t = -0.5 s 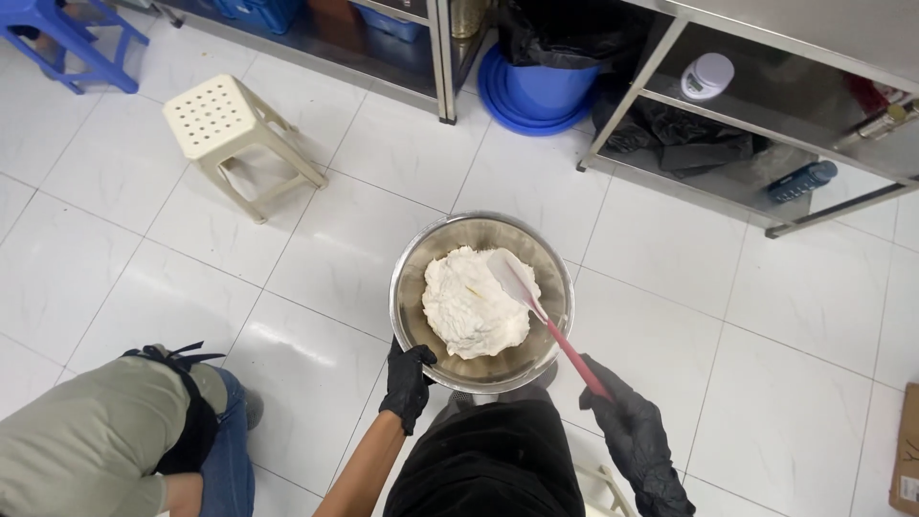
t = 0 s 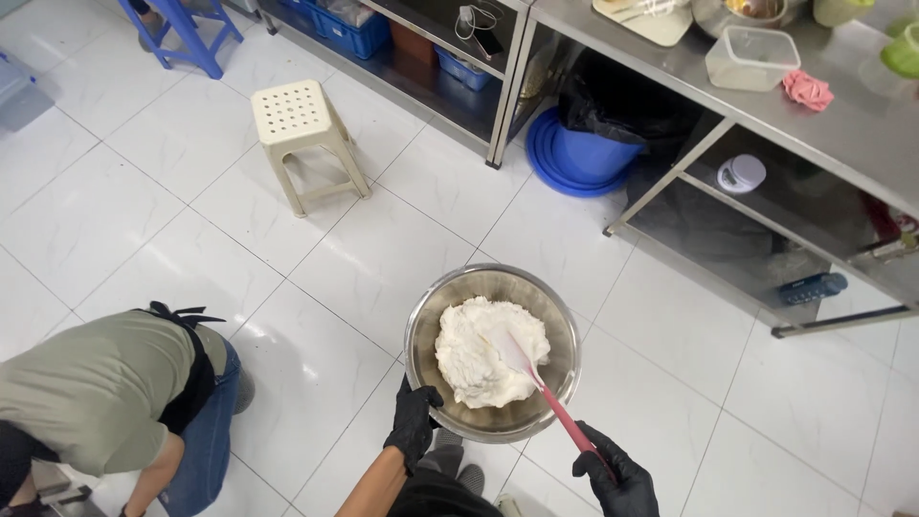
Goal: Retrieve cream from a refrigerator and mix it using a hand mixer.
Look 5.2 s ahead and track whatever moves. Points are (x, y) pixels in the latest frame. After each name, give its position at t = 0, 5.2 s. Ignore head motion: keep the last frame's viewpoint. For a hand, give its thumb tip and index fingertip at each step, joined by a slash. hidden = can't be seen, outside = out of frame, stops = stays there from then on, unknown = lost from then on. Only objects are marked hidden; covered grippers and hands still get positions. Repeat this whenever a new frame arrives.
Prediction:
steel bowl of white cream: (492, 353) outside
pink-handled spatula: (546, 391) outside
left hand: (436, 393)/(429, 367) outside
right hand: (584, 454)/(585, 427) (312, 20)/(306, 21)

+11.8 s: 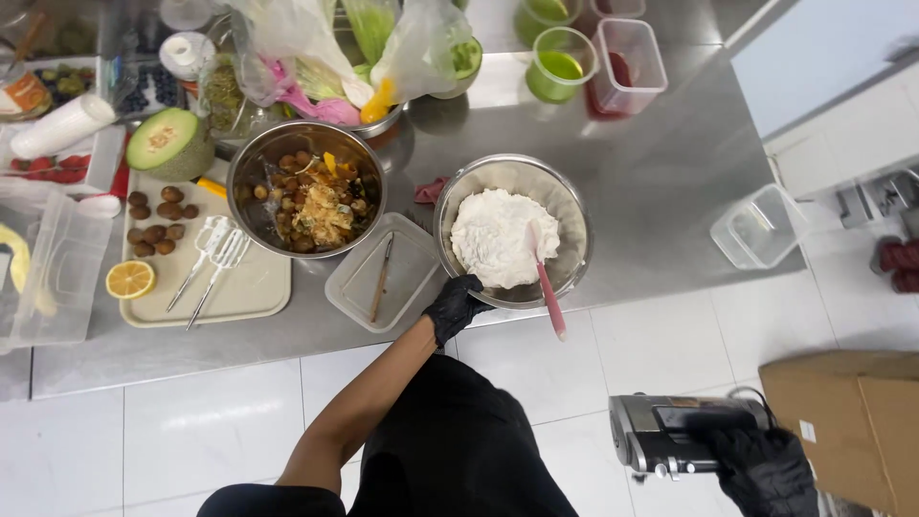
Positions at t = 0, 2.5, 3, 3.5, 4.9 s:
steel bowl of white cream: (513, 231) (494, 206) stops
pink-handled spatula: (546, 283) (529, 227) (539, 226) (550, 224) (639, 223)
black and silver hand mixer: (682, 434) hidden (608, 174) stops
left hand: (480, 281)/(482, 284) (467, 270)/(440, 265) (469, 269)/(444, 262) (466, 269)/(447, 262) (465, 274)/(455, 267)

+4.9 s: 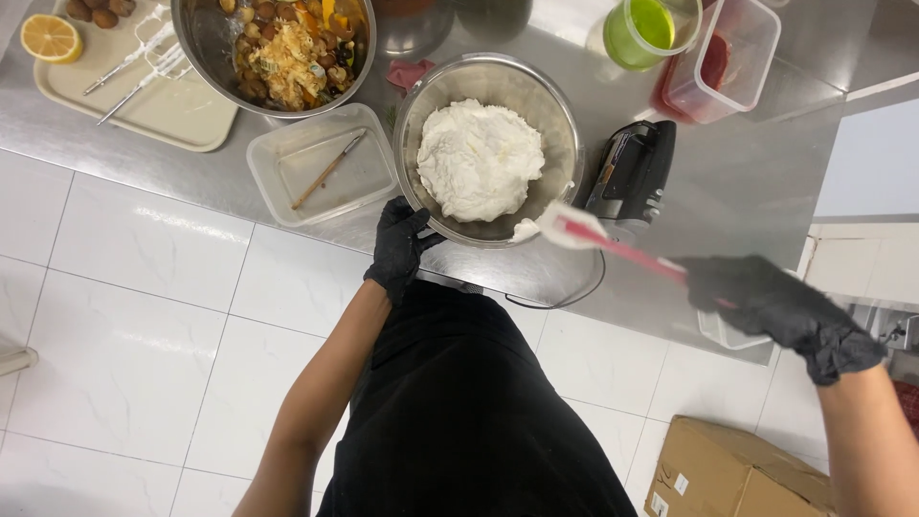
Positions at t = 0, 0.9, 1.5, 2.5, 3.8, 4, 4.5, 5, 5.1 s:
pink-handled spatula: (625, 251) (555, 227) (529, 219) (334, 205) (322, 192) stops
pair of metal beaters: (146, 66) (146, 66) (146, 66) (146, 66) outside outside (342, 69) (503, 134) (497, 120)
left hand: (425, 212)/(420, 200) (426, 208)/(420, 195) (425, 209)/(419, 197) (394, 269)/(403, 258) (27, 89)/(32, 78) (18, 84)/(25, 75) (468, 140)/(467, 138) (515, 145)/(507, 134) (512, 133)/(507, 123)
right hand: (686, 284)/(671, 275) (599, 275)/(588, 266) (533, 284)/(542, 251) (389, 241)/(385, 252) (623, 245)/(613, 234) (656, 201)/(679, 186) (659, 138)/(658, 140) (677, 185)/(642, 150) (653, 189)/(627, 170)

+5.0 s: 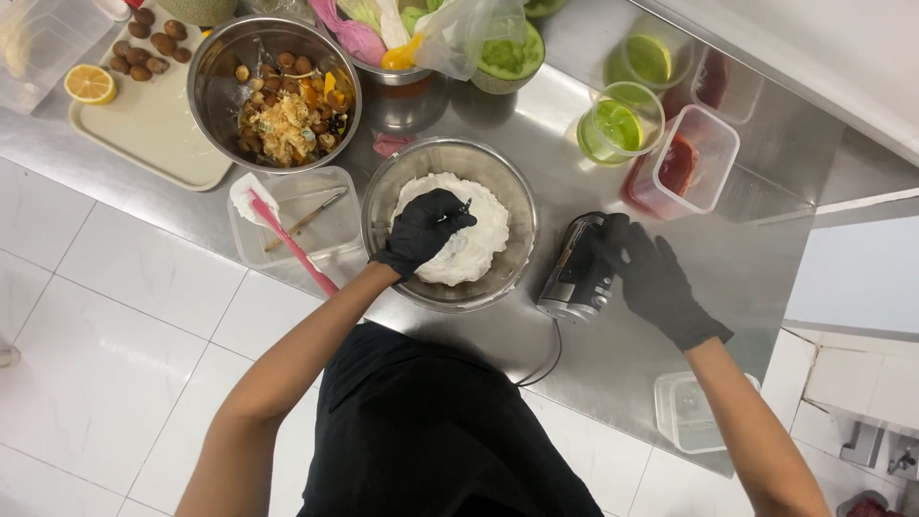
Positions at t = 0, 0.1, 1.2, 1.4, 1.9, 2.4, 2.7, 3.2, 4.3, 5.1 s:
black and silver hand mixer: (583, 267) (585, 264) (567, 305) (566, 305) (551, 289) (550, 289) (554, 292) (569, 293) (449, 250) (457, 253)
pair of metal beaters: (462, 213) (457, 201) (502, 249) (505, 253) (485, 243) (481, 242) (498, 249) (501, 250) hidden hidden
left hand: (473, 224)/(467, 213) (470, 213)/(467, 204) (502, 259)/(501, 252) (505, 260)/(504, 252) (492, 257)/(499, 227) (482, 250)/(490, 238) (486, 250)/(486, 246) (482, 245)/(486, 247) (444, 185)/(459, 166) (414, 217)/(425, 204)
right hand: (630, 280)/(598, 243) (609, 281)/(585, 259) (607, 288)/(595, 281) (608, 295)/(594, 287) (560, 276)/(567, 284) (560, 265)/(565, 278) (565, 270)/(569, 280) (586, 268)/(584, 275) (430, 224)/(439, 233) (446, 219)/(440, 237)

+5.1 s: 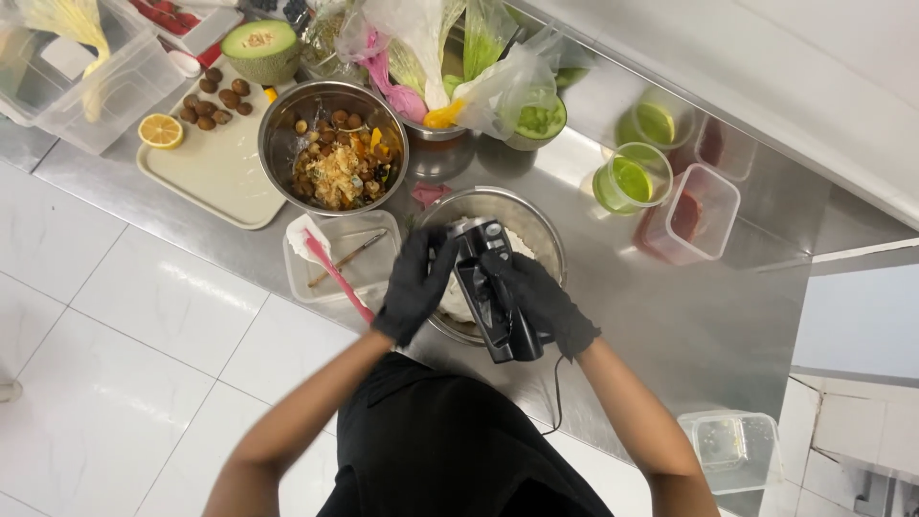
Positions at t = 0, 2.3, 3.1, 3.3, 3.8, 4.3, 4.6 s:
black and silver hand mixer: (495, 290) (466, 269) (481, 264) (478, 264) (470, 265) (462, 266) (468, 285)
left hand: (460, 257)/(467, 246) (475, 241)/(475, 253) (495, 260)/(499, 266) unknown

